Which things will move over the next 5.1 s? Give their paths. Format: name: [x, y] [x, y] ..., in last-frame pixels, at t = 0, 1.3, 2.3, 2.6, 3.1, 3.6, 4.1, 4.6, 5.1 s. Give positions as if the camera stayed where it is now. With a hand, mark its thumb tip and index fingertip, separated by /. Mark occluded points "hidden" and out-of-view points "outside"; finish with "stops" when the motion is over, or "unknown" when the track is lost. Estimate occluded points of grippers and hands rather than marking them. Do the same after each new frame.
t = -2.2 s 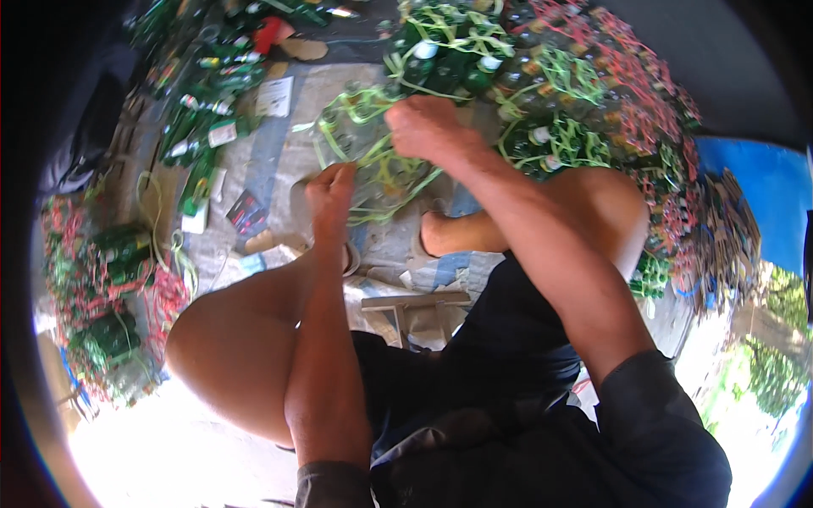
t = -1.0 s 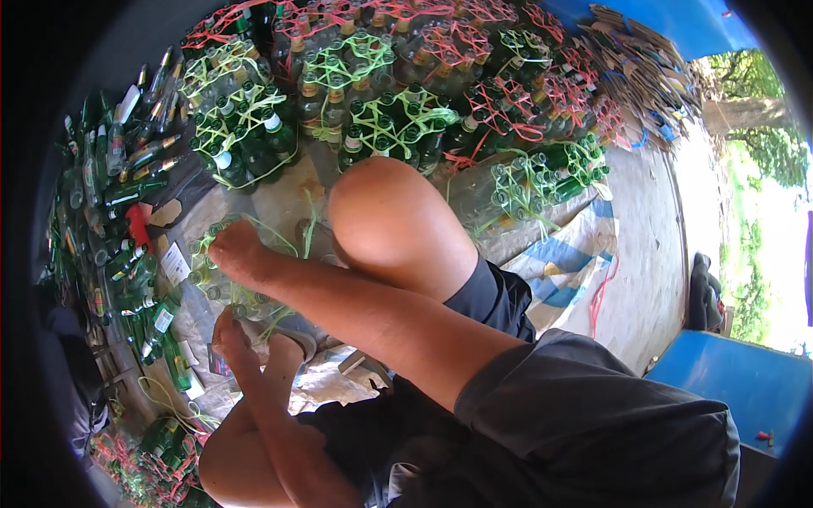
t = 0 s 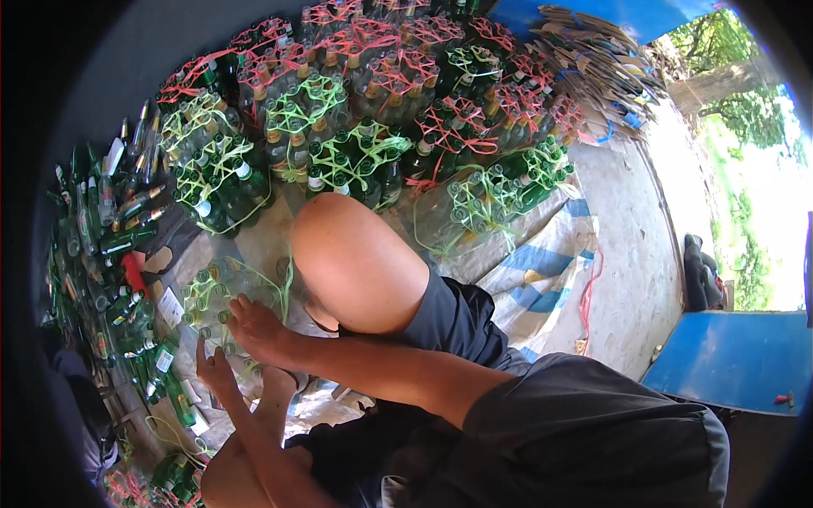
left hand: [216, 352]/[201, 336] [219, 353]/[205, 338] [223, 345]/[209, 330] [224, 350]/[208, 332] [219, 345]/[204, 327] [216, 342]/[207, 327] [218, 340]/[209, 325] [222, 340]/[216, 328] [241, 345]/[236, 334]
right hand: [245, 334]/[243, 326] [249, 336]/[247, 330] [255, 333]/[246, 315] [255, 338]/[244, 316] [257, 336]/[246, 316] [262, 336]/[259, 328] [261, 338]/[260, 323] [266, 313]/[261, 303] [267, 284]/[256, 284]

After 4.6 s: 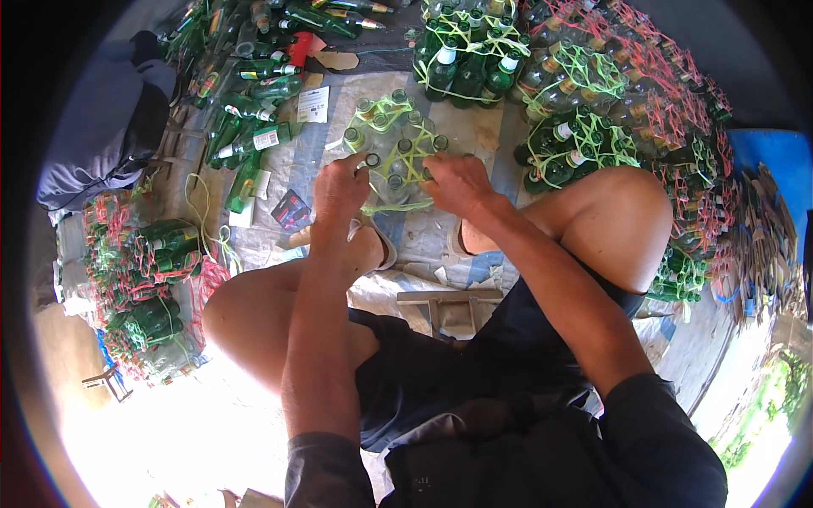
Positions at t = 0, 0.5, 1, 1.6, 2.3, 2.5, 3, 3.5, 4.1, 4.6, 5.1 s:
bundle of clear glass bottles: [394, 147] [391, 161] [389, 156] [398, 154] [385, 159] stops
light green plastic string: [391, 157] [391, 157] [391, 157] [401, 157] [370, 144] [372, 150] [363, 192] [360, 189] [357, 179] stops
left hand: [361, 170]/[363, 156] [379, 189]/[379, 176] [378, 185]/[374, 176] [381, 161]/[378, 164] [364, 168]/[362, 167] [362, 173]/[362, 173] [353, 193]/[353, 189] [357, 194]/[357, 195] [366, 179]/[365, 191] [371, 171]/[369, 190] [370, 173]/[372, 188]
right hand: [428, 186]/[430, 174] [452, 164]/[441, 156] [412, 176]/[408, 147] [406, 175]/[401, 149] [407, 178]/[399, 145] [406, 179]/[401, 145] [407, 179]/[403, 146] [391, 166]/[378, 165] [397, 174]/[366, 178] [393, 168]/[378, 171] [391, 154]/[384, 155]

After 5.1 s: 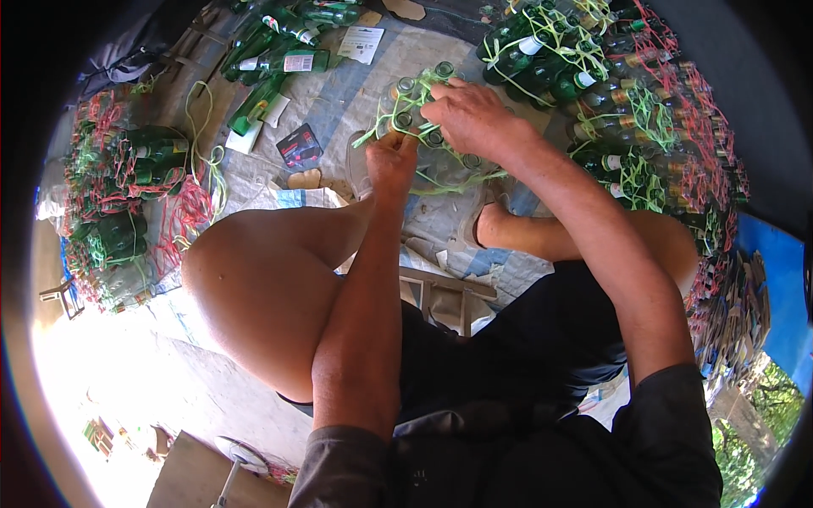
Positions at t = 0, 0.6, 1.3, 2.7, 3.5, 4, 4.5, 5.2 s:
light green plastic string: [419, 132] [429, 125] [424, 118] [389, 137] [402, 142] [400, 137] [402, 132] [410, 136]
small tan cardboard scrap: hidden [430, 206] [430, 206] [430, 206] hidden hidden [737, 295] [585, 373]
left hand: [417, 133]/[411, 148] [415, 136]/[410, 151] [415, 135]/[417, 150] [397, 140]/[396, 154] [403, 150]/[395, 172] [398, 148]/[396, 163] [396, 146]/[393, 158] [394, 152]/[391, 160]
right hand: [451, 121]/[444, 119] [460, 98]/[462, 97] [445, 79]/[443, 78] [444, 222]/[440, 218] [438, 230]/[435, 223] [478, 238]/[477, 233] [724, 294]/[721, 292] [566, 379]/[567, 381]

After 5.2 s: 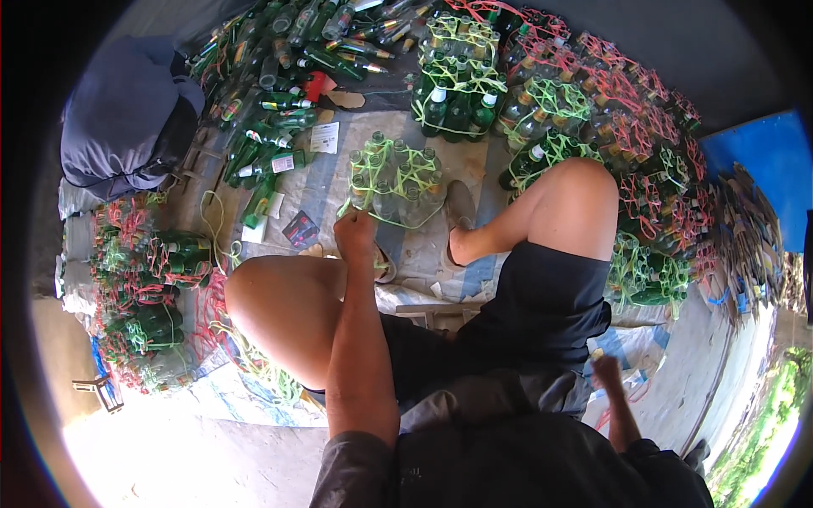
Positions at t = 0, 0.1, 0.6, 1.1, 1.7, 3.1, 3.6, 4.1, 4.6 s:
light green plastic string: [366, 203] [357, 208] [358, 208] [362, 210] [371, 218] [377, 226] [380, 234] [379, 235] [373, 240]
left hand: [357, 218]/[359, 225] [356, 219]/[358, 226] [353, 217]/[354, 229] [352, 220]/[353, 230] [364, 229]/[364, 236] [376, 238]/[377, 247] [373, 251]/[381, 250] stops
right hand: [587, 372]/[589, 374] [601, 338]/[604, 341] [443, 218]/[446, 195] [398, 212]/[407, 205] [420, 204]/[417, 201] [379, 232]/[383, 237] [405, 233]/[389, 246] [641, 440]/[519, 503] [531, 448]/[499, 446]

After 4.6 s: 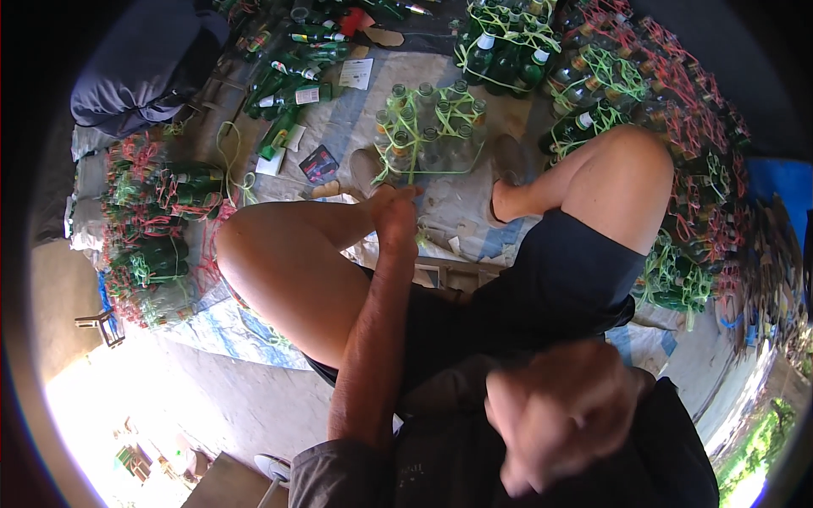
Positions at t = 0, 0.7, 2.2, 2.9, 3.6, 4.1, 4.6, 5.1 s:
light green plastic string: [412, 171] [414, 171] [427, 172] [436, 166] [434, 169] [425, 170] stops
left hand: [412, 185]/[420, 188] [411, 186]/[418, 189] [413, 185]/[421, 193] [433, 180]/[435, 183] [437, 181]/[435, 187] [427, 182]/[430, 185] stops
right hand: [544, 473]/[508, 462] [433, 179]/[428, 188] [420, 188]/[425, 193] [432, 192]/[437, 196] [434, 196]/[435, 204] [436, 192]/[436, 196] [432, 148]/[431, 153] [440, 164]/[443, 172]

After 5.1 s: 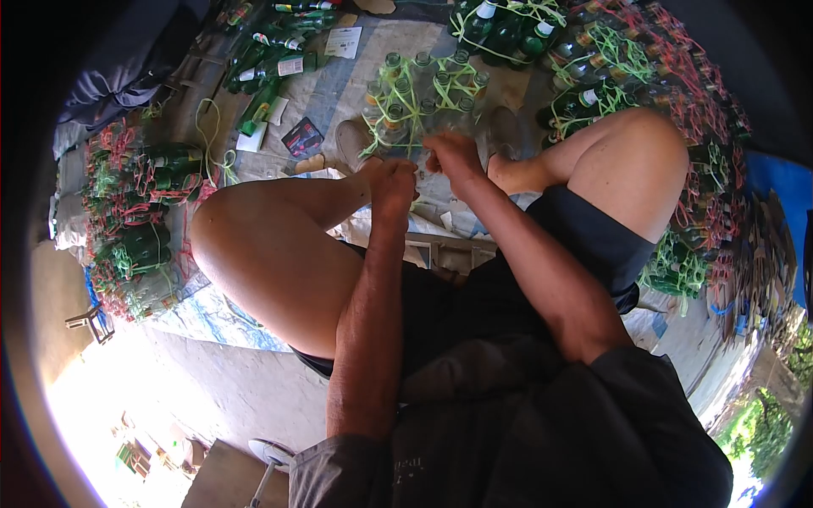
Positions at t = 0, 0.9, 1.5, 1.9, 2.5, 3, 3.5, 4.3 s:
left hand: [408, 164]/[416, 168] [397, 166]/[400, 168] [410, 161]/[422, 170] [405, 161]/[417, 174] [400, 173]/[406, 184] [406, 178]/[412, 184] [403, 183]/[410, 192] [403, 185]/[414, 195]
right hand: [426, 140]/[429, 149] [433, 227]/[438, 223] [416, 160]/[411, 172] [413, 159]/[408, 165] [405, 167]/[408, 171] [402, 166]/[407, 172] [404, 169]/[408, 176] [403, 175]/[399, 182]

